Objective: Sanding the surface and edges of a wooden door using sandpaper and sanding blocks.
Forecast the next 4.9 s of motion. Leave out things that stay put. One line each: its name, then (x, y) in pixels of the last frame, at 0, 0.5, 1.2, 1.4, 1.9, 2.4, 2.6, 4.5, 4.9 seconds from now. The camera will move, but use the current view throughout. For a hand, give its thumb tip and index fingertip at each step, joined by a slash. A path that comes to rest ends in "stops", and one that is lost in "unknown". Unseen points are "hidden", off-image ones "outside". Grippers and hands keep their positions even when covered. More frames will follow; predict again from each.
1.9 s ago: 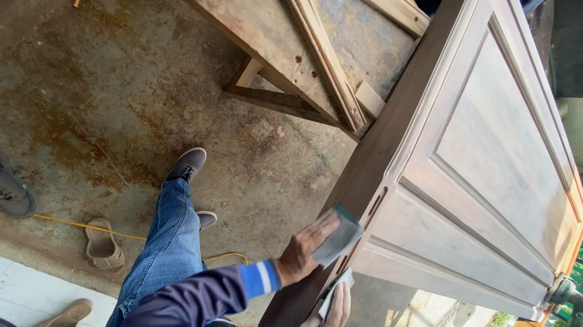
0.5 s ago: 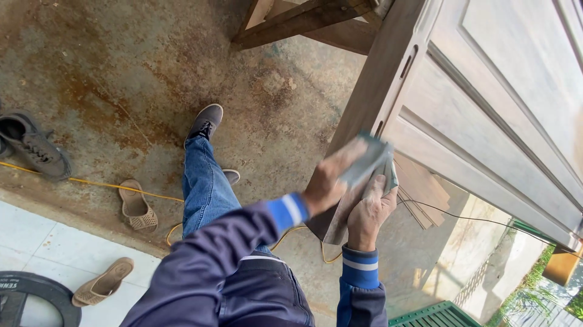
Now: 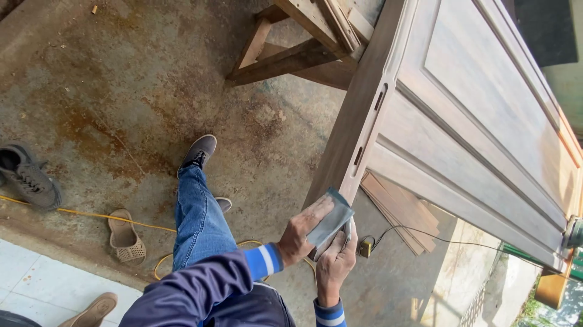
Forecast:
light blue folded sandpaper: (331, 220) (340, 197) (366, 91) (345, 166) (337, 212) (336, 230) (352, 181) (256, 186) (249, 185)
gray folded sandpaper: (348, 233) (353, 221) (351, 217) (353, 220) (355, 218) (357, 225) (354, 218) (335, 157) (340, 161)
left hand: (328, 227)/(328, 203) (339, 199)/(343, 177) (356, 96)/(364, 80) (334, 170)/(346, 151) (329, 220)/(332, 198) (334, 242)/(331, 216) (335, 201)/(342, 179) (261, 194)/(264, 191) (255, 194)/(258, 191)
right hand: (342, 232)/(349, 217) (346, 229)/(356, 215) (348, 223)/(358, 209) (349, 223)/(357, 209) (345, 220)/(348, 205) (344, 222)/(349, 208) (348, 221)/(352, 205) (368, 114)/(356, 119) (342, 172)/(335, 174)

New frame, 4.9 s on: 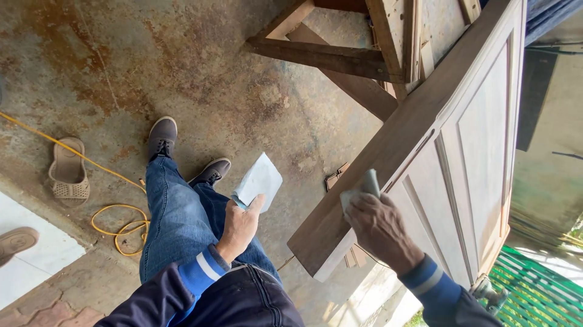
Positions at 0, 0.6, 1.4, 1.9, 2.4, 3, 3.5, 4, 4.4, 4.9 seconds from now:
light blue folded sandpaper: (259, 183) (288, 181) (288, 176) (280, 173) (281, 168) (287, 172) (382, 193) (384, 186) (386, 189) (416, 154)
gray folded sandpaper: (361, 193) (384, 173) (384, 165) (385, 166) (405, 145) (352, 209) (448, 133) (448, 126) (449, 133) (452, 140)
left hand: (263, 196)/(266, 192) (290, 195)/(290, 194) (289, 190)/(291, 190) (283, 188)/(284, 185) (283, 181)/(284, 178) (291, 185)/(291, 188) (372, 205)/(385, 178) (375, 194)/(391, 167) (377, 202)/(394, 174) (404, 159)/(423, 137)
right hand: (359, 204)/(351, 203) (402, 169)/(408, 151) (390, 182)/(379, 168) (366, 179)/(371, 172) (394, 163)/(391, 157) (370, 207)/(365, 188) (439, 136)/(437, 129) (442, 130)/(449, 117) (442, 135)/(436, 132) (444, 148)/(437, 144)

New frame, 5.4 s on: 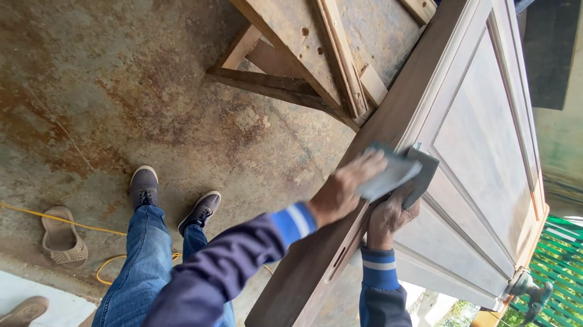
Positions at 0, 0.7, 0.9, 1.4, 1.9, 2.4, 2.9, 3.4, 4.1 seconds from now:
light blue folded sandpaper: (388, 174) (290, 284) (291, 286) (286, 283) (292, 298) (357, 228) (372, 195) (333, 259) (308, 254)
gray folded sandpaper: (419, 175) (340, 206) (382, 153) (369, 157) (380, 180) (320, 323) outside outside outside
left hand: (366, 181)/(383, 161) (284, 298)/(292, 272) (287, 303)/(292, 274) (282, 299)/(286, 274) (268, 305)/(280, 275) (333, 246)/(353, 220) (350, 210)/(370, 187) (315, 277)/(330, 250) (305, 284)/(304, 273)
right hand: (409, 183)/(403, 173) (350, 207)/(339, 203) (375, 169)/(373, 168) (375, 171)/(368, 170) (377, 203)/(373, 190) (314, 320)/(321, 304) outside/(314, 313) outside/(316, 321) outside/(311, 324)

